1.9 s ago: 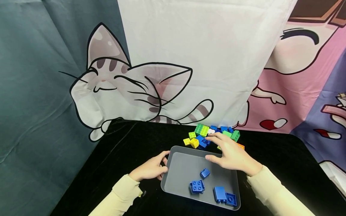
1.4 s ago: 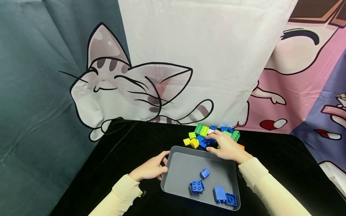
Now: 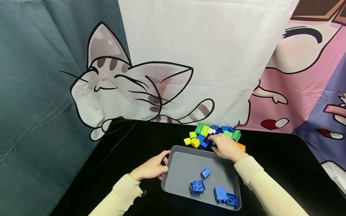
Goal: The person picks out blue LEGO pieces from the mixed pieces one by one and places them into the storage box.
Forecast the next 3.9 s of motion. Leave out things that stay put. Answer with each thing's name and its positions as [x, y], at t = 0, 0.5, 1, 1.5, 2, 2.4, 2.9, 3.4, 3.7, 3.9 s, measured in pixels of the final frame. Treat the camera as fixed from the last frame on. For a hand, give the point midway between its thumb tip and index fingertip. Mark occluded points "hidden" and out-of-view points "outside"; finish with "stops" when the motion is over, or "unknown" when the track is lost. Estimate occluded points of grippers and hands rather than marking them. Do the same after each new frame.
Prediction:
blue square brick: [209, 143] [213, 144] [215, 144] [219, 150] [219, 165] [217, 173] [216, 176] [216, 179] stops
right hand: [210, 144] [213, 147] [214, 145] [219, 151] [219, 168] [216, 176] [215, 179] [210, 180] [208, 174] [208, 164]

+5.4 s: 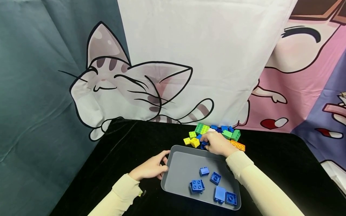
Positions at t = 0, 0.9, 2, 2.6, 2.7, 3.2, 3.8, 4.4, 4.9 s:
blue square brick: [204, 145] [211, 148] [221, 178] stops
right hand: [203, 145] [209, 149] [221, 176] [221, 172] [219, 168] [211, 150] [207, 139] [199, 141] [203, 144]

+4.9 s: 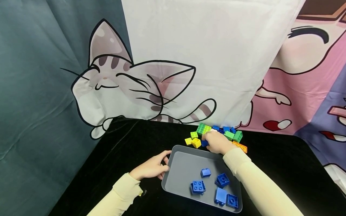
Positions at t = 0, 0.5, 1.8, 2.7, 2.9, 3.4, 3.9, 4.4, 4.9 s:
blue square brick: [204, 143] [210, 143] [230, 175] [224, 194] stops
right hand: [204, 144] [209, 145] [228, 178] [224, 182] [222, 182] [220, 168] [215, 151] [212, 142] [213, 141]

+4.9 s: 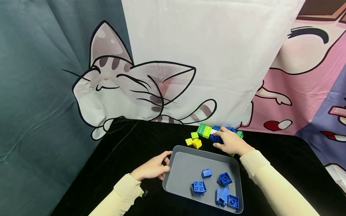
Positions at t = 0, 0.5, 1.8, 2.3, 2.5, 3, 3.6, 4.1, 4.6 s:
long blue brick: [215, 139] [215, 139] [224, 145] [232, 164] [232, 171] [235, 178] [235, 179] stops
right hand: [214, 141] [214, 142] [225, 148] [233, 168] [234, 176] [236, 185] [236, 186] [230, 186] [229, 186]

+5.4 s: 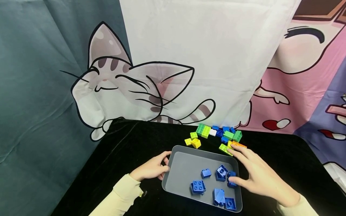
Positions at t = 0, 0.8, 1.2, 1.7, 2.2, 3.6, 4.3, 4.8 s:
dark blue square brick: [220, 133] [220, 133] [220, 133] [219, 134] [220, 137] [230, 167] [219, 181] [219, 181]
right hand: [228, 165] [219, 137] [219, 134] [218, 136] [218, 138] [228, 171] [224, 178] [224, 176]

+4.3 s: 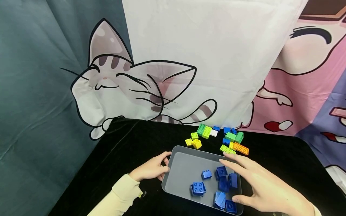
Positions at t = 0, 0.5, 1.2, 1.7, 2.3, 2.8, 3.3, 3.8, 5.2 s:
small blue brick: [226, 142] [226, 142] [226, 142] [226, 142] [226, 142] [225, 141] [225, 142] [228, 142] [211, 178]
right hand: [226, 181] [226, 178] [225, 168] [226, 149] [224, 142] [223, 143] [224, 144] [227, 143] [208, 180]

